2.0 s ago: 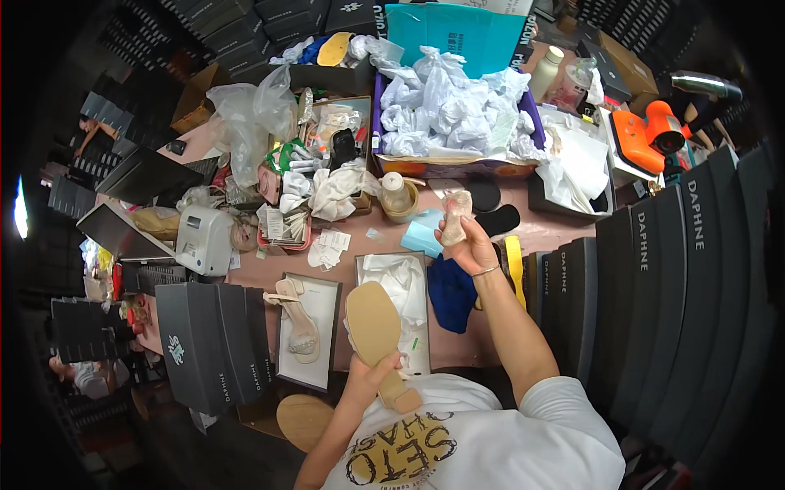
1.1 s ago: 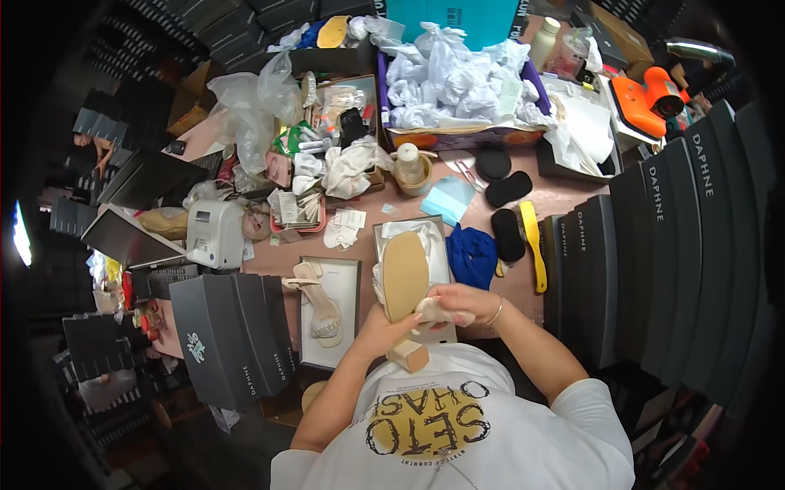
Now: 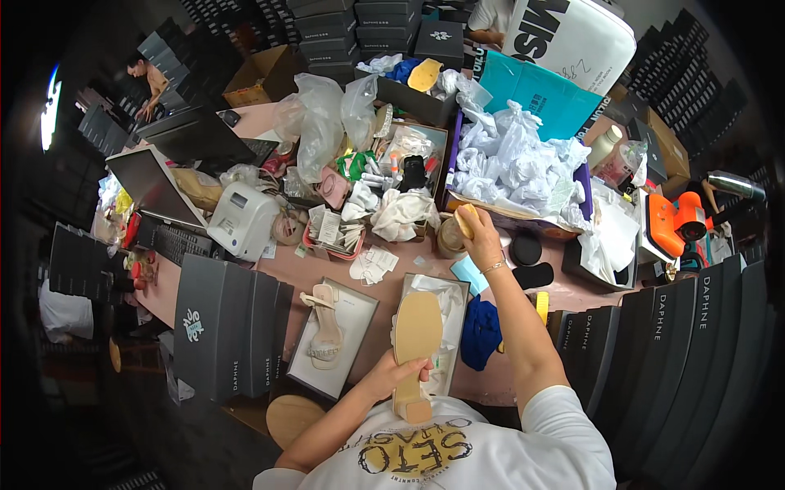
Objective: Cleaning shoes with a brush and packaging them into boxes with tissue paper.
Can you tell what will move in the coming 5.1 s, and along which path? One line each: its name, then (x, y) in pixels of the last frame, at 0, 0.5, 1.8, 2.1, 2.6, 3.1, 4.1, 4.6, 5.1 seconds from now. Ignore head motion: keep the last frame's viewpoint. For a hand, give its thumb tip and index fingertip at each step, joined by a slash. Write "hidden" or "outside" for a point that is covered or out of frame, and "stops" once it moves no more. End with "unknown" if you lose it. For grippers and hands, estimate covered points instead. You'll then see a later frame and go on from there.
beige block-heel sandal: (416, 350) (410, 354) (407, 365) (410, 364) (409, 364) (400, 358) (411, 340) (397, 358) (409, 355)
small yellowish cleaning pad: (466, 220) (524, 229) hidden hidden (424, 289) (411, 335) (382, 352) (411, 351) (449, 295)
clear plastic bottle with white cap: (454, 230) (480, 227) (460, 234) stops
left hand: (422, 361)/(429, 360) (417, 365)/(423, 363) (422, 382)/(423, 373) (422, 382)/(423, 373) (420, 381)/(421, 375) (416, 378)/(418, 372) (421, 376)/(421, 371) (413, 375)/(414, 368) (420, 372)/(421, 366)
right hand: (465, 233)/(465, 206) (511, 230)/(524, 215) (410, 355)/(415, 350) (401, 361)/(403, 353) (431, 295)/(438, 293) (411, 354)/(415, 348) (392, 347)/(393, 342) (421, 357)/(422, 349) (450, 290)/(445, 289)

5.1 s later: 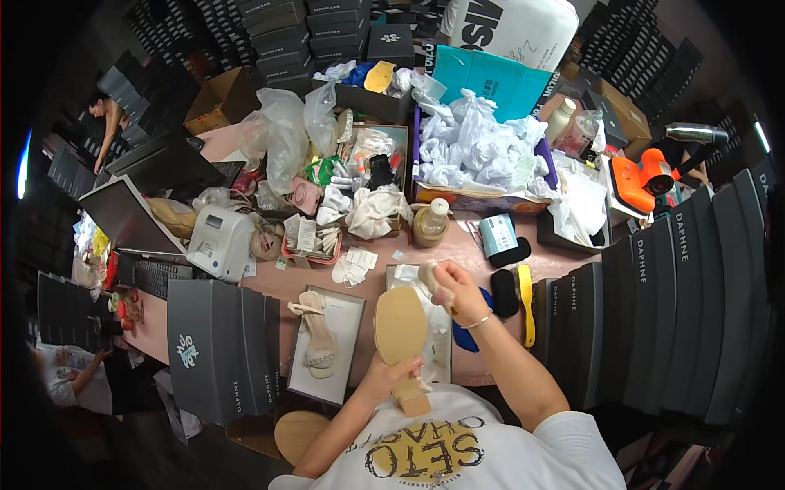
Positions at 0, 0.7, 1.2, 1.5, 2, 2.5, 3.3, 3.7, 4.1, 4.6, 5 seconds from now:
beige block-heel sandal: (402, 344) (397, 282) (397, 302) (403, 316) (399, 329) (406, 341) (417, 326) (413, 356) (418, 345) (415, 325) (409, 333)
small yellowish cleaning pad: (432, 279) (438, 208) (520, 223) (481, 213) (401, 341) (407, 333) (387, 330) (414, 309) (409, 340) (380, 330) (450, 278)
clear plastic bottle with white cap: (433, 218) (427, 217) (470, 218) (446, 217) (432, 219) stops
left hand: (417, 359)/(416, 354) (416, 313)/(418, 309) (415, 327)/(416, 323) (420, 338)/(421, 334) (420, 353)/(419, 349) (425, 362)/(424, 360) (425, 361)/(425, 360) (422, 364)/(420, 351) (422, 362)/(421, 352) (422, 364)/(422, 359) (423, 347)/(424, 338)
right hand: (432, 274)/(427, 275) (440, 222)/(436, 199) (502, 223)/(514, 215) (471, 220)/(483, 202) (413, 335)/(410, 327) (416, 333)/(422, 333) (394, 341)/(397, 335) (417, 326)/(423, 324) (415, 348)/(420, 343) (397, 320)/(402, 316) (450, 278)/(452, 284)

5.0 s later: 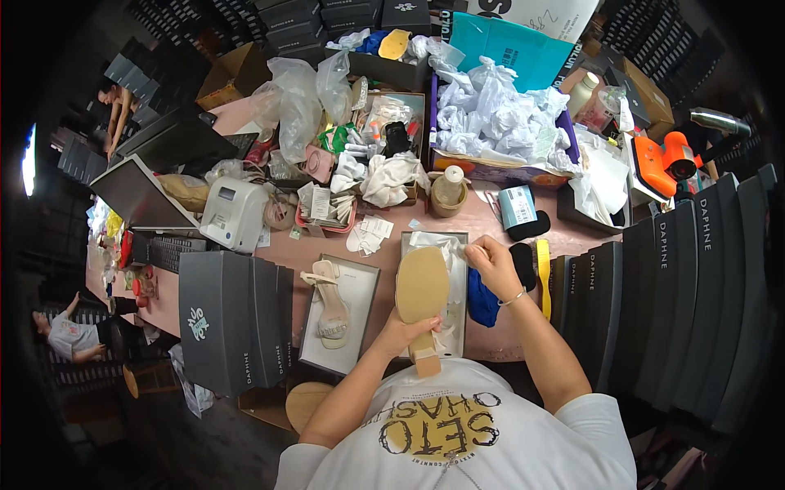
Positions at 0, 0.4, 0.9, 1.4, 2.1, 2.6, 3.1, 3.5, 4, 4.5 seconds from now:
beige block-heel sandal: (330, 303) (330, 293) (345, 297) (377, 313) (362, 312) (357, 311) (355, 313) (367, 313) (369, 311) (382, 321)
small yellowish cleaning pad: (467, 249) (481, 271) (462, 272) (377, 300) (367, 337) (355, 355) (379, 358) (384, 294) (386, 356) (372, 291)
left hand: (437, 319)/(438, 310) (358, 311)/(336, 300) (323, 283)/(348, 273) (349, 289)/(377, 281) (339, 287)/(373, 283) (335, 292)/(370, 285) (331, 289)/(367, 282) (339, 285)/(377, 282) (344, 281)/(384, 276) (348, 302)/(387, 284)
right hand: (467, 249)/(469, 256) (479, 267)/(480, 274) (452, 282)/(452, 281) (385, 328)/(387, 322) (381, 357)/(379, 351) (364, 361)/(361, 354) (389, 363)/(386, 357) (395, 327)/(391, 322) (400, 368)/(383, 362) (383, 310)/(379, 297)

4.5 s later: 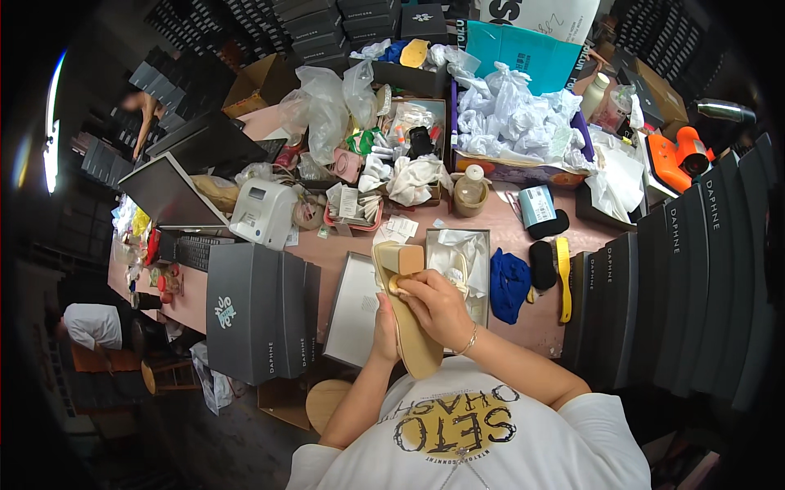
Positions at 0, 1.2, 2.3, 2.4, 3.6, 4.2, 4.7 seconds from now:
beige block-heel sandal: (406, 309) (382, 308) (355, 299) (359, 296) (356, 323) (348, 386) (466, 463)
small yellowish cleaning pad: (397, 284) (422, 322) (500, 237) stops
yellow long-handled brush: (564, 278) (564, 278) (564, 278) (564, 278) (377, 327) (461, 378) (494, 415)
left hand: (375, 289)/(411, 274) (357, 290)/(395, 284) (338, 277)/(375, 265) (337, 277)/(372, 264) (339, 292)/(369, 276) (332, 340)/(360, 316) (445, 446)/(460, 436)
right hand: (408, 297)/(404, 283) (435, 338)/(421, 327) (491, 284)/(492, 266) (488, 292)/(488, 278) (407, 348)/(392, 323) (476, 387)/(483, 372) (496, 386)/(460, 395)

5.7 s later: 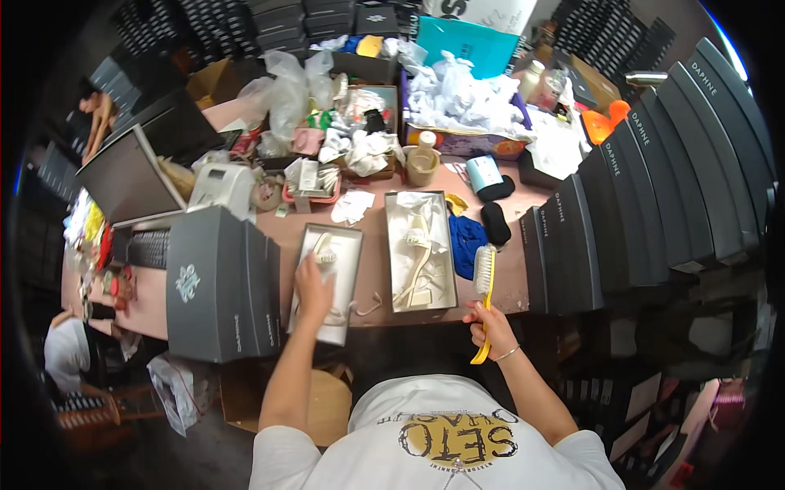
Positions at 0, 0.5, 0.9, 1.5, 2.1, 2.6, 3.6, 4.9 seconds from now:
beige block-heel sandal: (416, 263) (414, 246) (412, 275) (397, 276) (399, 276) (399, 289) (350, 229) (360, 226)
beige block-heel sandal: (323, 263) (314, 280) stops
yellow long-handled brush: (485, 296) (490, 265) (481, 219) (453, 212) (455, 220) (415, 267) (491, 240) (461, 239)
left hand: (326, 270)/(311, 252) (415, 261)/(412, 257) (418, 294)/(417, 292) (404, 294)/(403, 293) (407, 292)/(405, 291) (408, 309)/(406, 299) (337, 209)/(355, 215) (363, 230)/(362, 221)
right hand: (478, 304)/(469, 305) (494, 278)/(495, 260) (495, 232)/(489, 219) (470, 232)/(463, 214) (472, 244)/(468, 218) (451, 284)/(431, 263) (499, 264)/(503, 243) (481, 294)/(479, 288)

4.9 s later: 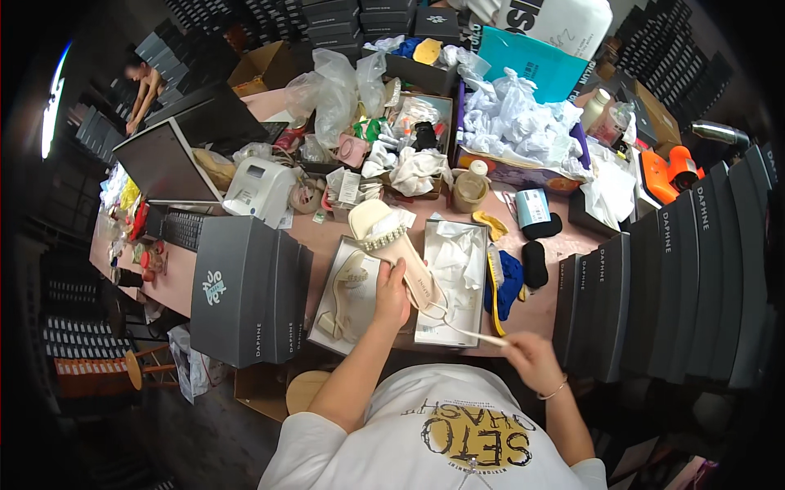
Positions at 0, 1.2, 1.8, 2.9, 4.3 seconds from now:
beige block-heel sandal: (399, 257) (437, 307) (427, 329) (438, 321) (512, 321)
left hand: (401, 260)/(403, 248) (432, 297)/(451, 299) (353, 320)/(378, 307) (367, 301)/(408, 295) (455, 296)/(455, 264)
right hand: (504, 350)/(504, 342) (454, 358)/(468, 305) (470, 336)/(465, 318) (458, 351)/(469, 313) (510, 353)/(513, 323)

